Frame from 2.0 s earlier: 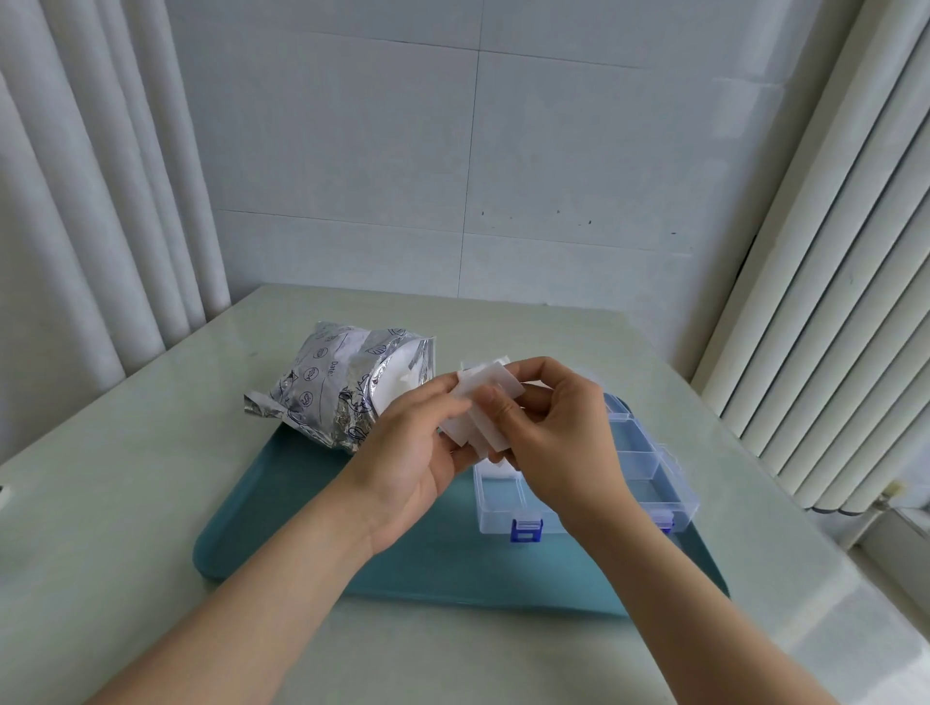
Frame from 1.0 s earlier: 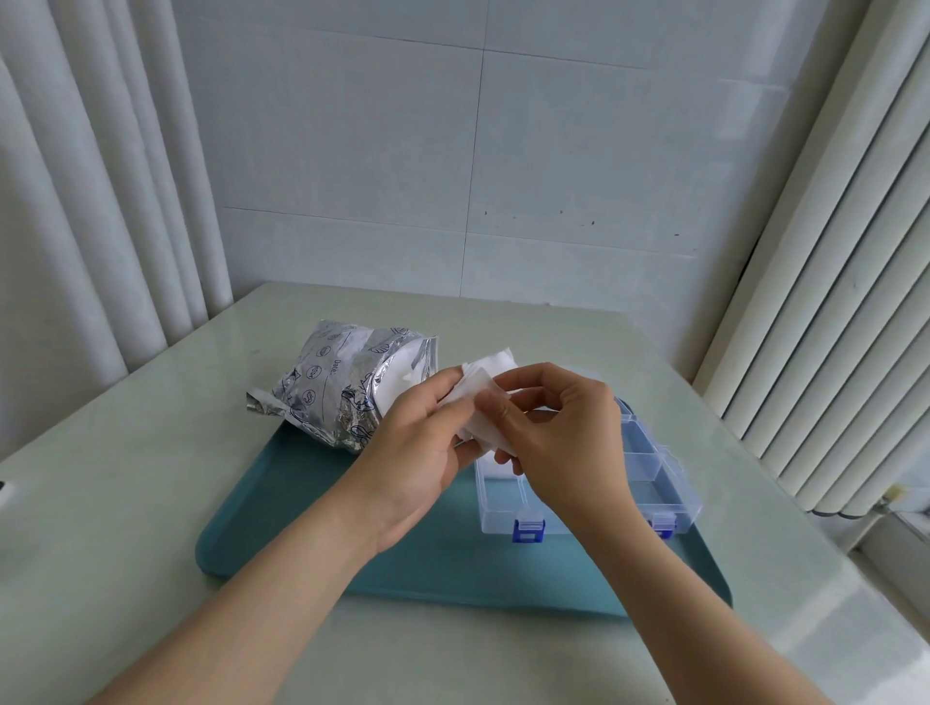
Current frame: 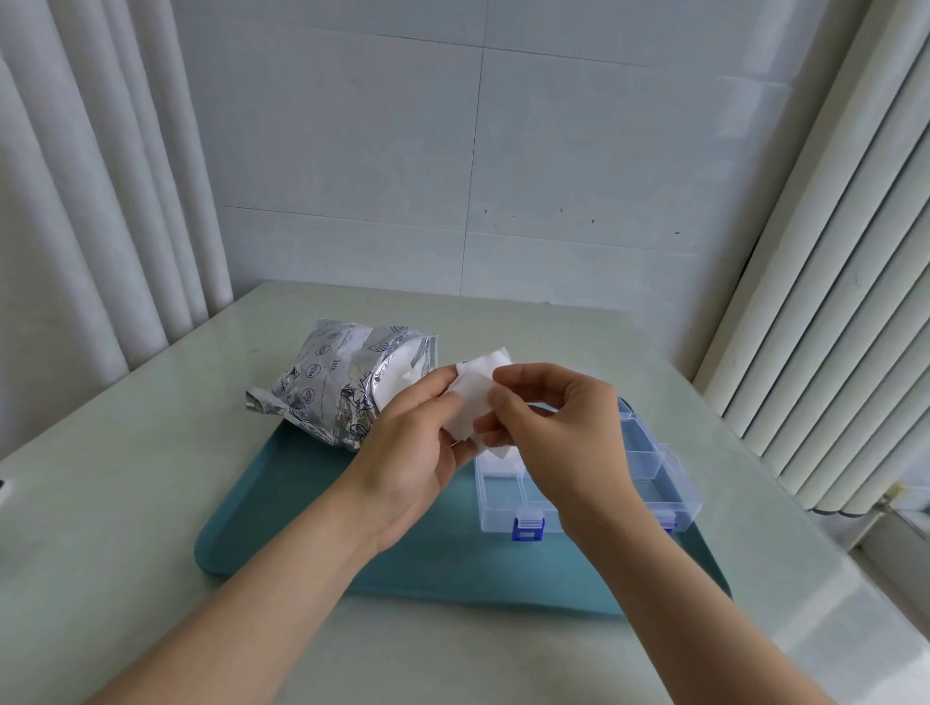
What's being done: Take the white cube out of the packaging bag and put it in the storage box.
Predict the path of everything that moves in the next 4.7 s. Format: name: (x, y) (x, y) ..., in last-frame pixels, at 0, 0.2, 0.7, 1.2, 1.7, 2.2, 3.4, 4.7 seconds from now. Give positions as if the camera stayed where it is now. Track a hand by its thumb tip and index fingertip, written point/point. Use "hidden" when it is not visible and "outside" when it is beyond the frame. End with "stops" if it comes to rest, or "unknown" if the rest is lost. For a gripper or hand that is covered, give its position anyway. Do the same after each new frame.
stack of white square pads: (477, 392) (477, 391) (483, 381) (488, 406) (468, 411) (481, 413) stops
left hand: (459, 401)/(494, 384) (457, 390)/(492, 375) (478, 402)/(518, 378) (465, 406)/(492, 377) (455, 375)/(498, 386) (464, 410)/(490, 381) (462, 404)/(493, 397) (462, 396)/(495, 388)
right hand: (505, 394)/(497, 384) (506, 395)/(500, 390) (499, 394)/(500, 389) (520, 371)/(520, 371) (486, 395)/(492, 393) (508, 378)/(507, 376) (500, 391)/(501, 395) (513, 376)/(514, 375)

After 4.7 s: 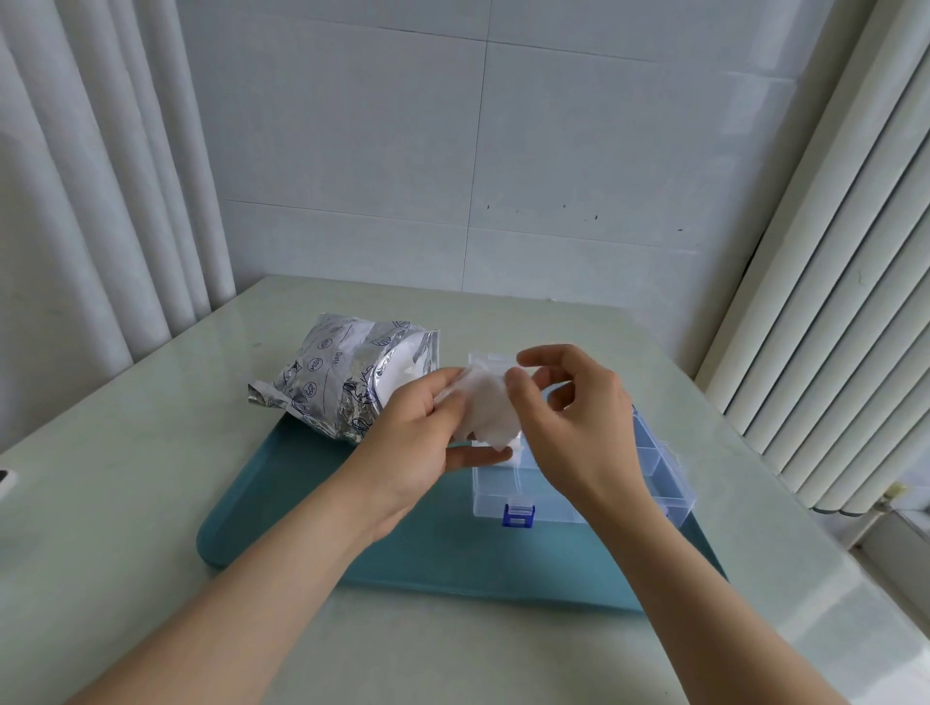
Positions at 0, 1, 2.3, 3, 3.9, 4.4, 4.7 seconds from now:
stack of white square pads: (485, 406) (481, 406) (476, 413) (561, 414) (546, 454) (536, 465) (532, 455)
left hand: (464, 390)/(497, 382) (461, 381)/(498, 387) (476, 414)/(501, 419) (492, 462)/(513, 417) (510, 475)/(520, 444) (517, 473)/(504, 472) (462, 408)/(473, 402)
right hand: (515, 371)/(516, 369) (496, 381)/(507, 382) (471, 451)/(468, 393) (572, 387)/(561, 373) (569, 435)/(584, 444) (544, 424)/(536, 456) (545, 419)/(529, 440)

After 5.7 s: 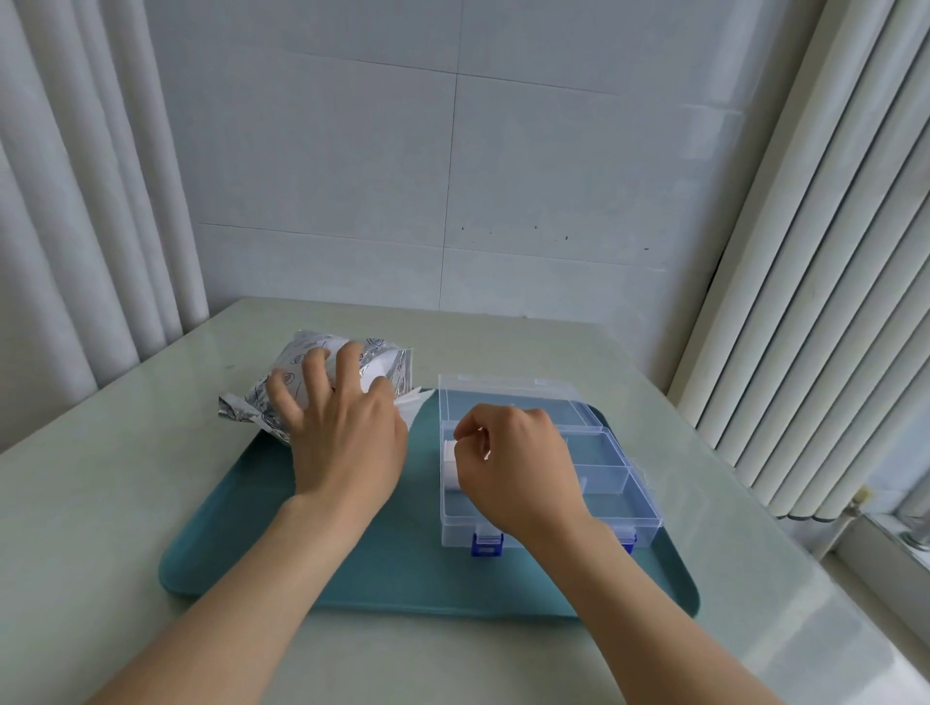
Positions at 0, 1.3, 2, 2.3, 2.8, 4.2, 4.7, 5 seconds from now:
stack of white square pads: (413, 403) (453, 406) (458, 436) (460, 436) (458, 434) (455, 410) (443, 411) (451, 403)
left hand: (372, 424)/(372, 423) (431, 401)/(429, 393) (435, 438)/(465, 405) (441, 449)/(477, 405) (449, 445)/(477, 404) (439, 399)/(467, 413) (429, 410)/(456, 399) (432, 402)/(456, 396)
right hand: (481, 437)/(460, 444) (496, 392)/(487, 395) (477, 408)/(457, 404) (477, 407)/(456, 398) (459, 420)/(451, 405) (466, 405)/(483, 397) (472, 403)/(467, 409) (484, 394)/(479, 402)

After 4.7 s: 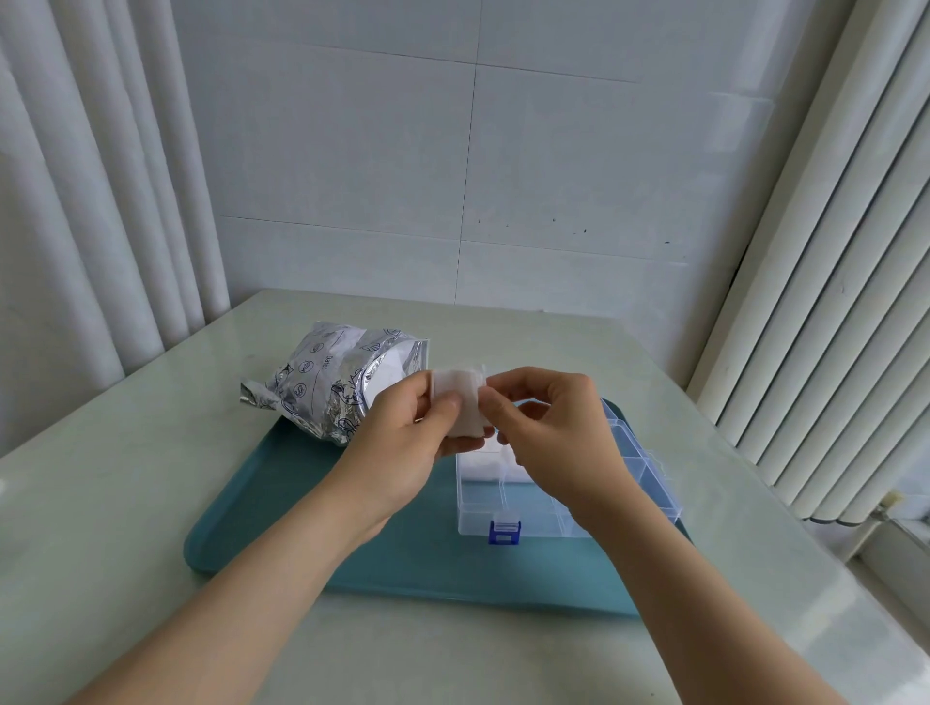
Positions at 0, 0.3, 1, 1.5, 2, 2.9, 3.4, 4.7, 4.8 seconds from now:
stack of white square pads: (459, 401) (467, 393) (465, 396) (471, 409) (481, 398) (479, 444) (482, 448) hidden hidden
left hand: (445, 400)/(472, 390) (448, 392)/(472, 387) (441, 378)/(477, 385) (451, 385)/(486, 401) (456, 392)/(474, 418) (463, 444)/(468, 394) (463, 446)/(482, 421) (376, 392)/(361, 359) (379, 389)/(367, 356)
right hand: (488, 393)/(483, 400) (500, 384)/(495, 393) (489, 390)/(488, 387) (483, 395)/(488, 401) (493, 391)/(491, 388) (508, 426)/(480, 424) (497, 425)/(486, 428) (453, 422)/(433, 414) (450, 421)/(430, 403)

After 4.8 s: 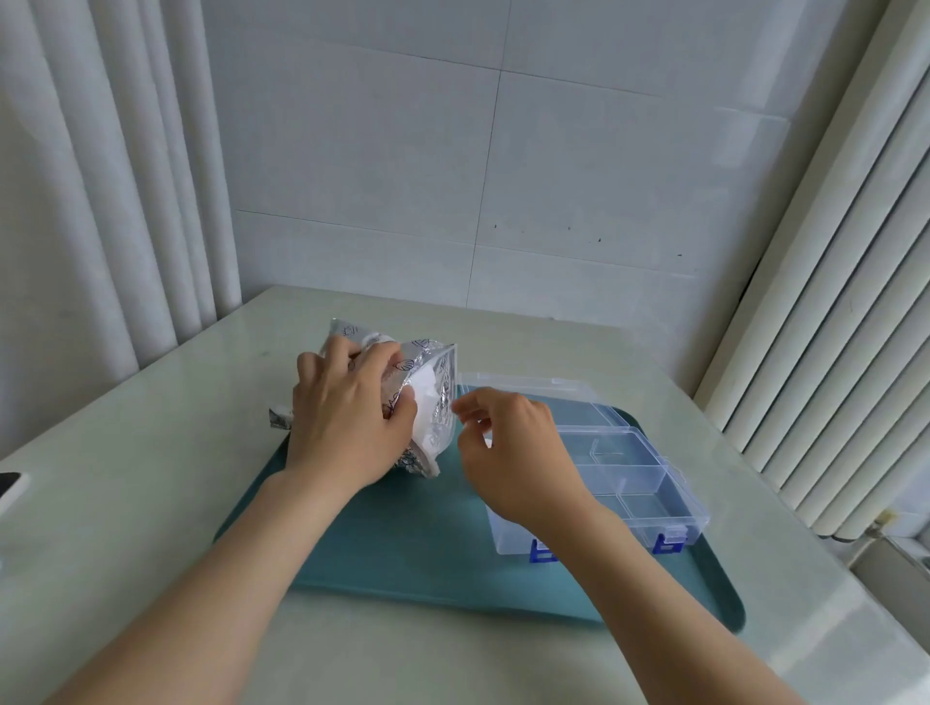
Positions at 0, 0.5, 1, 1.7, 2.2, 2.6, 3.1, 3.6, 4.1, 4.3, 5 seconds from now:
stack of white square pads: hidden (419, 395) (424, 401) (439, 394) (431, 402) (445, 387) (468, 361) (466, 363) (477, 395) (494, 387) (488, 390)
left hand: (404, 393)/(391, 359) (387, 370)/(393, 357) (397, 380)/(394, 357) (405, 419)/(399, 356) (396, 402)/(398, 354) (397, 397)/(398, 358) (401, 380)/(416, 373) (450, 364)/(449, 352) (455, 399)/(444, 358) (440, 394)/(463, 393) (466, 384)/(481, 385)
right hand: (477, 428)/(455, 409) (413, 374)/(428, 364) (437, 384)/(441, 388) (454, 380)/(455, 395) (410, 415)/(433, 392) (432, 407)/(444, 373) (487, 358)/(473, 368) (479, 367)/(473, 368) (531, 384)/(529, 386) (515, 377)/(504, 389) (517, 383)/(517, 370)

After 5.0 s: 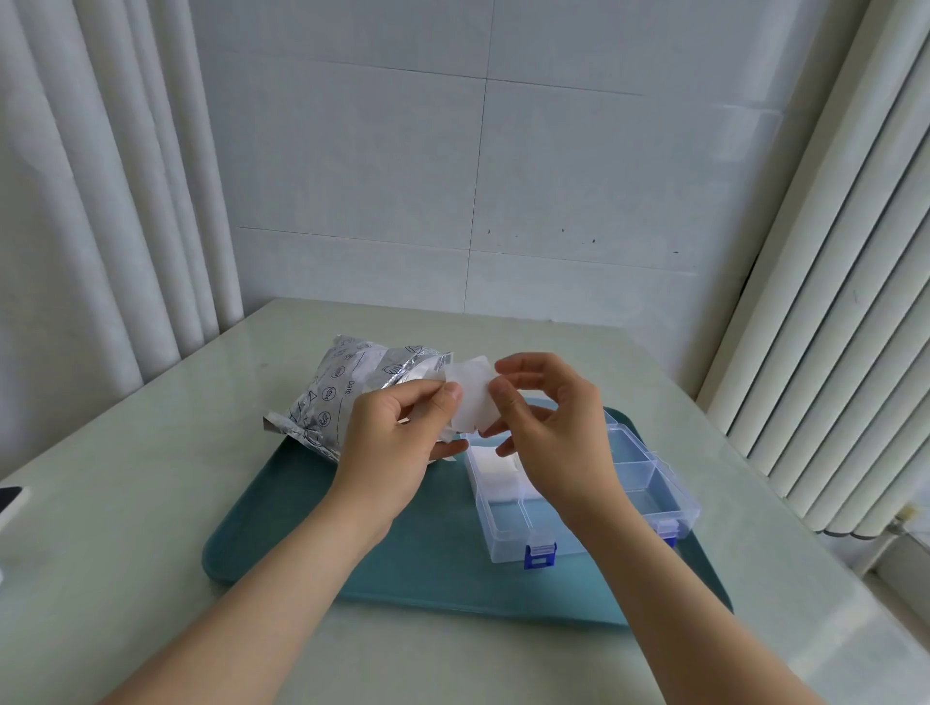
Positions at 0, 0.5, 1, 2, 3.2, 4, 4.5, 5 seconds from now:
left hand: (449, 388)/(464, 390) (457, 391)/(472, 392) (449, 385)/(474, 385) (441, 386)/(457, 392) (454, 394)/(472, 397) (456, 394)/(471, 401) (454, 411)/(473, 409) (460, 421)/(467, 380)
right hand: (499, 386)/(499, 373) (480, 393)/(492, 387) (490, 385)/(493, 360) (487, 401)/(487, 393) (492, 396)/(488, 405) (495, 395)/(494, 394) (498, 389)/(493, 391) (487, 405)/(476, 392)

